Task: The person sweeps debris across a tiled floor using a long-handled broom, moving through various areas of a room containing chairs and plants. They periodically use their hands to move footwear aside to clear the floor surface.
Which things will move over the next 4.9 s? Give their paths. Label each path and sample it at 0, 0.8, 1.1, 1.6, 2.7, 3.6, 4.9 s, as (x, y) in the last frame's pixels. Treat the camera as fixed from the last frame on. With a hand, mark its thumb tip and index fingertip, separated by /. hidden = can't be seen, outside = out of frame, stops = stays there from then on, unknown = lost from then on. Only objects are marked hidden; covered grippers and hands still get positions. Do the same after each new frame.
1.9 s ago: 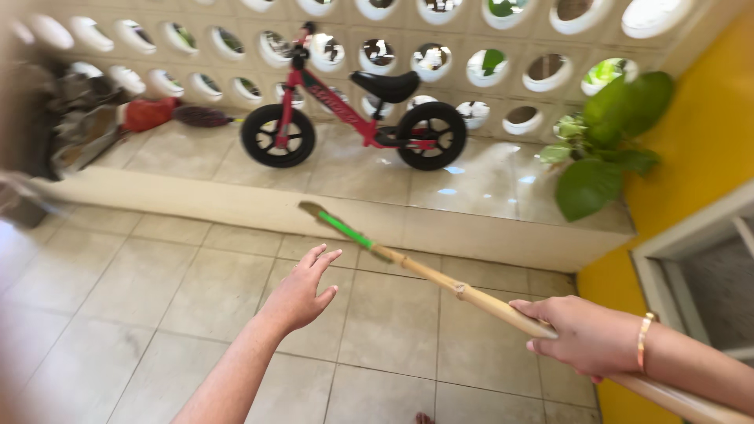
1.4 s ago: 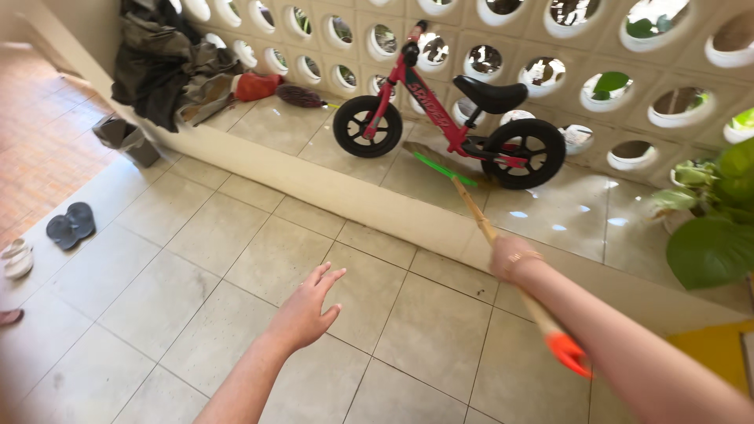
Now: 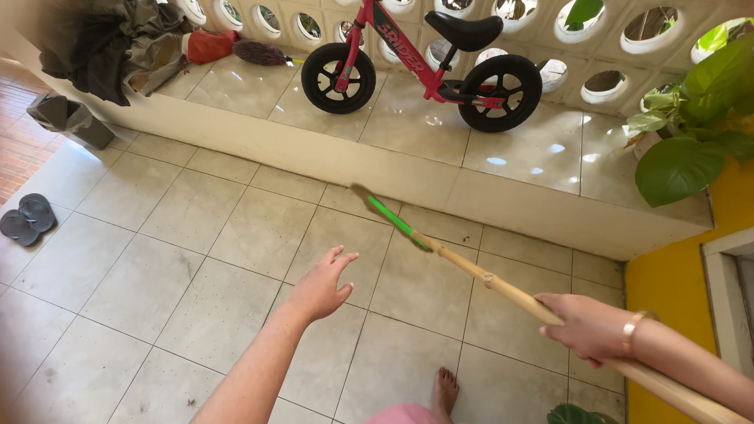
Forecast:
long-handled broom with green head: (485, 279) (477, 271) (410, 254) (427, 228) (365, 167) (326, 130) (271, 144)
left hand: (348, 288)/(354, 255) (348, 285)/(347, 258) (329, 292)/(324, 265) (290, 291)/(284, 268) (231, 277)/(216, 262) (274, 227)/(255, 227) (209, 202)/(195, 201)
right hand: (546, 331)/(538, 301) (501, 297)/(505, 302) (435, 271)/(436, 271) (448, 248)/(447, 247) (393, 173)/(384, 168) (359, 123)/(346, 123) (292, 142)/(297, 141)

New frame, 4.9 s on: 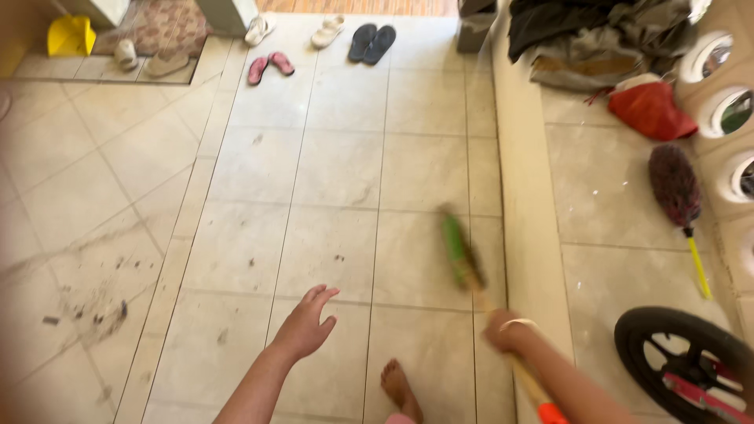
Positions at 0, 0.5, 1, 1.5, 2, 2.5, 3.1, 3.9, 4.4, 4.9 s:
long-handled broom with green head: (483, 302) (477, 263) (490, 224) (509, 177) (504, 144) (477, 113) (510, 70) (500, 38) (490, 68) (483, 26)
left hand: (334, 319)/(336, 291) (338, 266)/(340, 241) (365, 240)/(361, 220) (380, 211)/(374, 192) (380, 172)/(376, 157) (392, 106)/(387, 94) (392, 72)/(385, 65) (405, 56)/(398, 52) (411, 60)/(402, 54) (390, 7)/outside
right hand: (496, 336)/(501, 341) (516, 305)/(507, 293) (509, 252)/(512, 254) (546, 199)/(534, 189) (525, 171)/(527, 172) (516, 118)/(501, 121) (529, 91)/(530, 90) (528, 48)/(523, 48) (516, 72)/(514, 75) (513, 35)/(515, 29)

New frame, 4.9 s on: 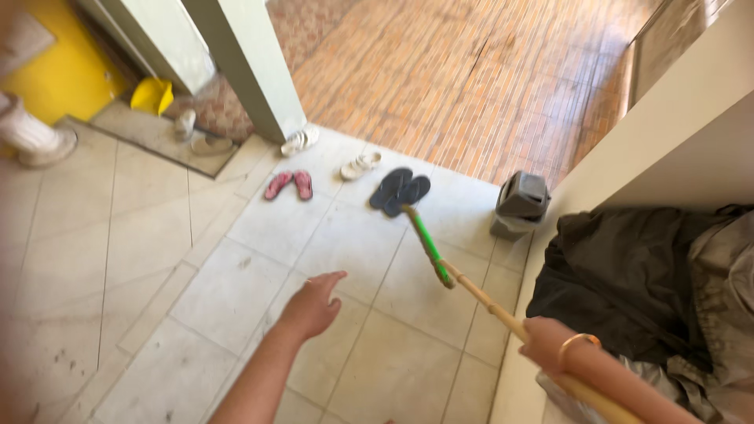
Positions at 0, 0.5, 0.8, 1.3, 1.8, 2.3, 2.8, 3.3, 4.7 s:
long-handled broom with green head: (489, 305) (505, 230) (496, 200) (493, 164) (477, 233) (502, 217) (433, 297) (483, 273) (401, 347)
left hand: (337, 301)/(343, 273) (370, 241)/(369, 212) (390, 231)/(388, 207) (376, 227)/(379, 212) (382, 215)/(383, 201) (372, 242)/(372, 227) (332, 303)/(328, 284) (256, 377)/(248, 351) (247, 393)/(244, 366)
right hand: (521, 350)/(529, 334) (527, 264)/(532, 269) (517, 231)/(518, 233) (499, 188)/(499, 187) (506, 264)/(506, 258) (547, 248)/(540, 237) (462, 322)/(468, 313) (521, 309)/(528, 303) (436, 381)/(442, 376)

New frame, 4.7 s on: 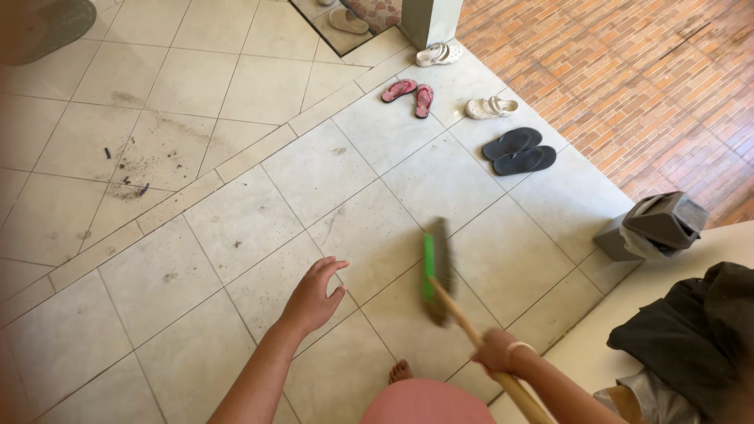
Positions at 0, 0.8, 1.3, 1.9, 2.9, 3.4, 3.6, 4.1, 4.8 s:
long-handled broom with green head: (462, 320) (473, 249) (467, 283) (555, 324) (559, 354) (396, 213) (386, 195) (436, 378) (294, 272)
left hand: (344, 287)/(345, 264) (382, 230)/(371, 211) (407, 326)/(367, 325) (512, 420)/outside outside outside outside outside outside
right hand: (482, 366)/(490, 365) (534, 269)/(530, 272) (515, 266)/(514, 260) (576, 300)/(570, 295) (580, 323)/(573, 315) (430, 205)/(426, 200) (417, 184)/(419, 179) (464, 341)/(458, 340) (328, 256)/(331, 249)

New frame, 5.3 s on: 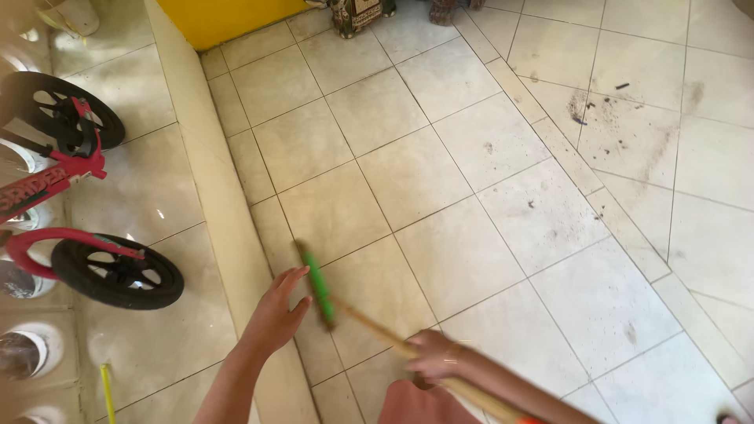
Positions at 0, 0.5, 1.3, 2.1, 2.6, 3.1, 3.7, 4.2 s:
long-handled broom with green head: (383, 333) (483, 236) (335, 194) (478, 91) (378, 88) (529, 49) (383, 25) (542, 20)
left hand: (309, 299)/(306, 268) (311, 215)/(311, 191) (296, 122)/(295, 106) (304, 43)/(303, 32) (326, 11)/(326, 4) outside outside outside
right hand: (408, 366)/(410, 364) (500, 268)/(501, 266) (356, 211)/(358, 210) (484, 113)/(490, 115) (402, 100)/(402, 104) (527, 66)/(532, 72) (396, 30)/(396, 40) (542, 34)/(543, 39)

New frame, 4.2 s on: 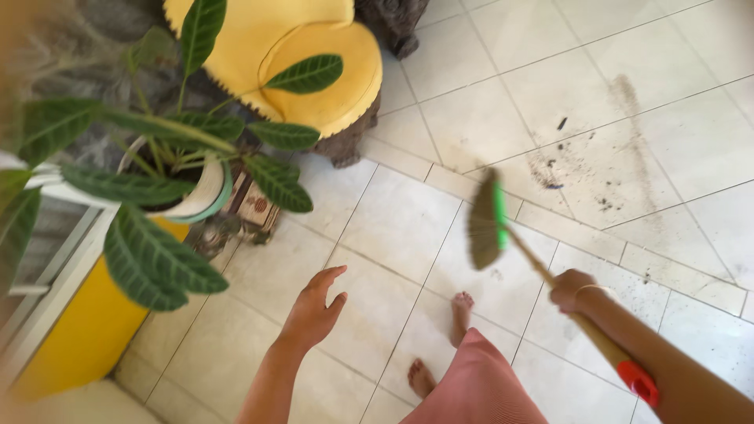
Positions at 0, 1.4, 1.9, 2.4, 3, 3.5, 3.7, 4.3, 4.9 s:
long-handled broom with green head: (537, 264) (599, 183) (475, 168) (508, 172) (618, 147) (575, 109) (660, 127) (673, 46) (673, 58)
left hand: (342, 294)/(344, 267) (439, 97)/(445, 86) (446, 65)/(455, 55) (445, 45)/(454, 36) (493, 25)/(501, 16) outside outside outside outside
right hand: (556, 304)/(557, 301) (593, 217)/(596, 224) (479, 191)/(480, 184) (508, 198)/(511, 198) (608, 174)/(618, 178) (581, 126)/(581, 126) (662, 147)/(660, 148) (679, 69)/(678, 74) (679, 72)/(674, 76)

